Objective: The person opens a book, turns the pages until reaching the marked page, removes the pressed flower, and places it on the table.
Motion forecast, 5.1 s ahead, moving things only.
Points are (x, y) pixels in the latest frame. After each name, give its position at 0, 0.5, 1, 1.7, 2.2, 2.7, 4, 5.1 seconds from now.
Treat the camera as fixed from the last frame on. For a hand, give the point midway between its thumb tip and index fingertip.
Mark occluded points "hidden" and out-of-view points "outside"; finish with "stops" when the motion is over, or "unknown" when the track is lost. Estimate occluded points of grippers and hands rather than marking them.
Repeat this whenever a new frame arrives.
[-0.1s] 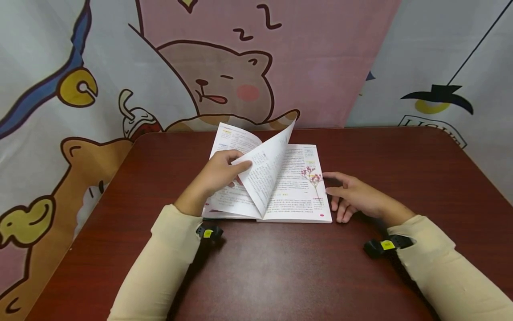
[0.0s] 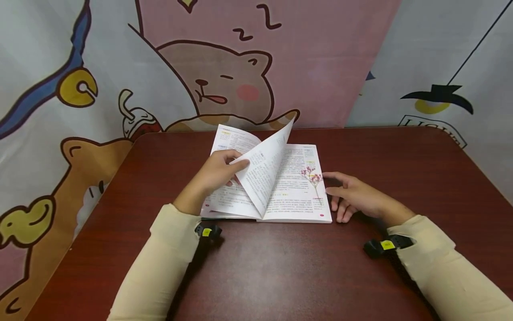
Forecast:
left hand: (254, 164) (238, 169) (231, 177) (220, 194) (217, 199) (224, 187) (255, 186) (268, 194)

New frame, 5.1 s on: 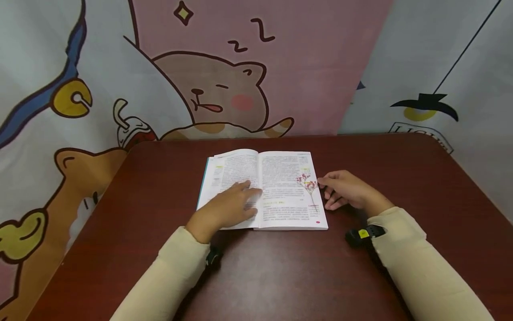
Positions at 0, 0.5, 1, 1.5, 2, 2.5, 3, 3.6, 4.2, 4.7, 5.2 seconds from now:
pink pressed flower: (308, 188) (308, 188) (308, 188) (308, 188) (307, 187) (308, 187) (309, 184) (320, 180) (329, 183) (329, 185) (331, 187)
right hand: (325, 185) (321, 187) (320, 188) (321, 188) (321, 189) (322, 189) (324, 186) (333, 179) (343, 180) (345, 185) (346, 185)

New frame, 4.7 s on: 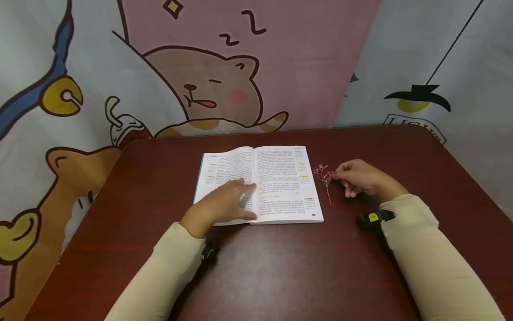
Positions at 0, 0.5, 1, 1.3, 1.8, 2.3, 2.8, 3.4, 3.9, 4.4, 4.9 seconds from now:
paperback book with teal cover: (256, 184) (256, 184) (256, 184) (256, 184) (256, 184) (256, 184) (256, 184) (256, 184) (257, 181) (262, 179) (275, 181)

